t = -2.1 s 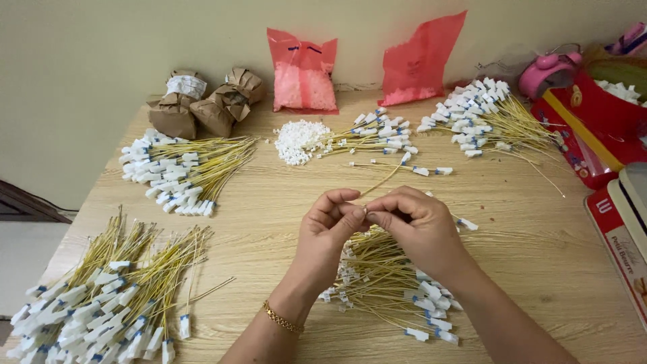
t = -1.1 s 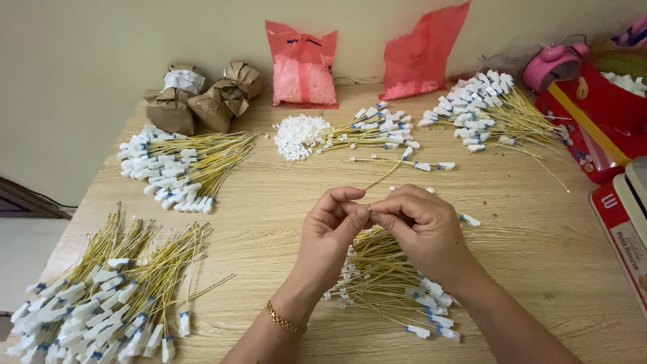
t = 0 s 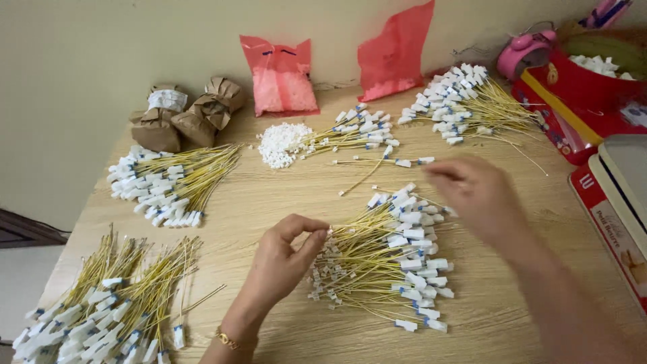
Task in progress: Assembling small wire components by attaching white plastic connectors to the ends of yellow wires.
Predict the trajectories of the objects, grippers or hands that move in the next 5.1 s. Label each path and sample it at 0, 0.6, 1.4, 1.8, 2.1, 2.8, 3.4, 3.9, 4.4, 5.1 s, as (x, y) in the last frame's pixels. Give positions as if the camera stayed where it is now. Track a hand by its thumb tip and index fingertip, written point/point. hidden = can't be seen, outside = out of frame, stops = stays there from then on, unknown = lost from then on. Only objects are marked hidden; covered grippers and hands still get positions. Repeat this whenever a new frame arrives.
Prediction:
yellow wire with white connector: (368, 174) (370, 167) (364, 200) (363, 208) (374, 198) (376, 199) (376, 205) stops
left hand: (324, 236)/(330, 232) (339, 187)/(334, 186) (339, 205)/(335, 196) (341, 203)/(342, 196) (347, 207)/(341, 193) (351, 213)/(342, 197) (349, 216)/(343, 198) (349, 216)/(341, 195) (354, 223)/(346, 198) (334, 224)/(332, 228)
right hand: (434, 179)/(428, 174) (489, 200)/(487, 193) (467, 190)/(473, 192) (385, 198)/(382, 187) (354, 209)/(350, 198) (355, 212)/(350, 206) (356, 214)/(351, 216) (354, 216)/(350, 218) (365, 230)/(362, 225) (473, 192)/(468, 185)

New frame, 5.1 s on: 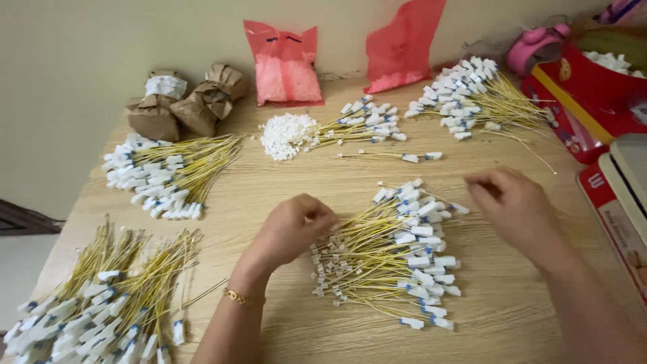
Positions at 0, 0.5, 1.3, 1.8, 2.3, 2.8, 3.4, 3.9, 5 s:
yellow wire with white connector: (378, 155) (369, 158) (359, 208) (361, 205) (372, 208) (361, 207) (374, 208) (374, 209) hidden
yellow wire with white connector: (401, 155) (401, 155) (401, 155) (401, 155) (401, 155) (401, 155) (401, 155) (401, 155) (382, 171)
left hand: (334, 223)/(332, 227) (334, 162)/(331, 158) (338, 206)/(339, 194) (343, 209)/(342, 202) (354, 216)/(347, 203) (353, 221)/(345, 205) (353, 220)/(343, 199) (353, 219)/(348, 200) (345, 177)/(343, 177)
right hand: (474, 191)/(468, 184) (486, 208)/(484, 204) (382, 213)/(375, 203) (360, 220)/(358, 210) (363, 218)/(356, 213) (359, 223)/(360, 220) (365, 225)/(359, 220) (359, 220)/(347, 216) (451, 193)/(440, 186)

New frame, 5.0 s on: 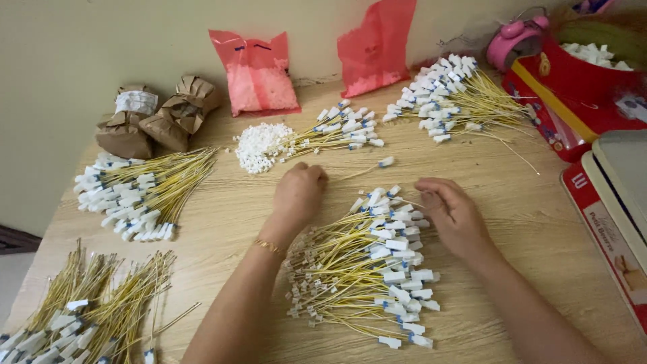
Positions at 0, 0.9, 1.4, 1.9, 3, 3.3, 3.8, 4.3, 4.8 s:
yellow wire with white connector: (358, 174) (334, 185) (317, 193) (321, 192) (316, 203) (312, 224) (314, 224) (313, 210) (310, 214)
pinch of tiny red plastic pieces: hidden outside hidden hidden (429, 177) (422, 181) stops
left hand: (323, 181)/(321, 181) (292, 223)/(291, 213) (291, 220)/(292, 214) (295, 219)/(298, 213) (300, 216)/(297, 215) (298, 214)/(295, 207) (302, 215)/(303, 208) (304, 217)/(308, 215) (299, 216)/(304, 217)
right hand: (426, 195)/(416, 187) outside unknown

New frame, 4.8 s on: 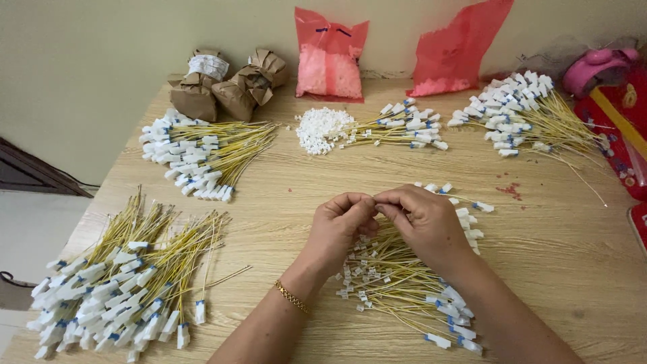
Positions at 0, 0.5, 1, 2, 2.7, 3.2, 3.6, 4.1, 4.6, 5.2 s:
yellow wire with white connector: hidden hidden hidden hidden hidden hidden hidden hidden (393, 151) (379, 165)
yellow wire with white connector: hidden hidden hidden hidden hidden hidden hidden hidden (403, 158) (395, 169)
left hand: (371, 203)/(374, 205) (371, 204)/(375, 201) (368, 204)/(364, 185) (371, 210)/(365, 186) (378, 213)/(375, 187) (352, 219)/(349, 216) (368, 132)/(366, 130) (368, 146)/(368, 142) (363, 156)/(362, 151) (349, 165)/(352, 162)
right hand: (383, 205)/(375, 202) (383, 206)/(381, 200) (385, 205)/(380, 204) (382, 213)/(378, 215) (387, 217)/(383, 218) (447, 192)/(440, 185) (506, 193)/(500, 185) (474, 203)/(469, 196) (472, 189)/(475, 186) (519, 190)/(521, 187)

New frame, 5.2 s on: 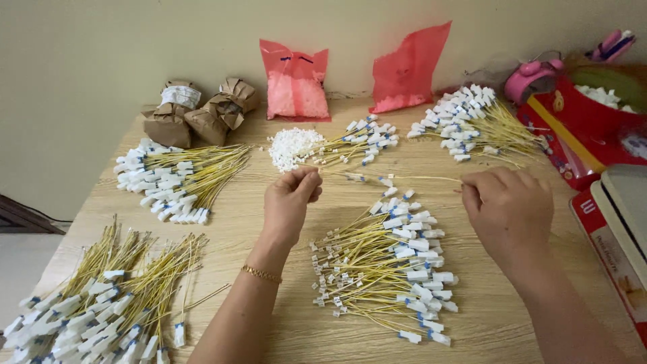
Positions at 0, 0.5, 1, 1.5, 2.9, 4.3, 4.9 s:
yellow wire with white connector: (344, 174) (362, 199) hidden hidden hidden (377, 211) (365, 221)
yellow wire with white connector: (359, 176) (347, 184) (343, 189) (358, 190) stops
left hand: (316, 176)/(319, 173) (337, 198)/(341, 192) (340, 210)/(342, 214) (341, 204)/(344, 212) (321, 202)/(320, 195) (360, 232)/(353, 216) (352, 245)/(347, 223)
right hand: (469, 185)/(470, 182) (383, 207)/(382, 195) (271, 203)/(277, 198) (267, 198)/(280, 197) (310, 185)/(312, 177) (373, 231)/(369, 226) (369, 246)/(362, 241)

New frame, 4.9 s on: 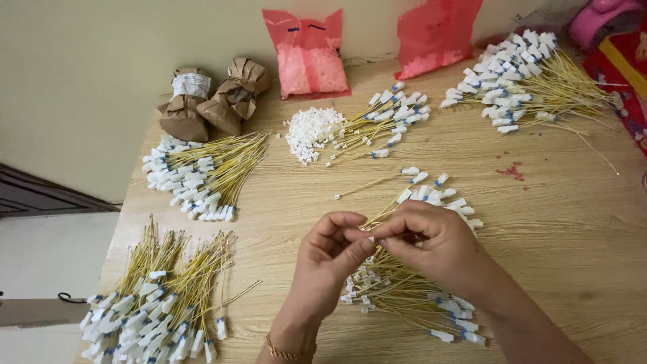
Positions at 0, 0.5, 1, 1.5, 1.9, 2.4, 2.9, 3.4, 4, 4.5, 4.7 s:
yellow wire with white connector: (376, 182) (376, 182) (376, 182) (387, 175) (388, 186) (381, 190) (380, 193) (383, 196) (385, 200) stops
left hand: (369, 246)/(364, 221) (356, 235)/(356, 218) (326, 175)/(322, 167) (342, 196)/(336, 192) (340, 203)/(339, 195) (341, 201)/(344, 196) (350, 204)/(348, 192) (357, 208)/(350, 193) (363, 215)/(357, 197) stops
right hand: (388, 246)/(379, 242) (368, 231)/(366, 226) (537, 213)/(535, 202) (546, 194)/(544, 188) (534, 188)/(534, 187) (488, 196)/(489, 194) (378, 206)/(374, 201) (377, 213)/(371, 204) (375, 218)/(372, 218) stops

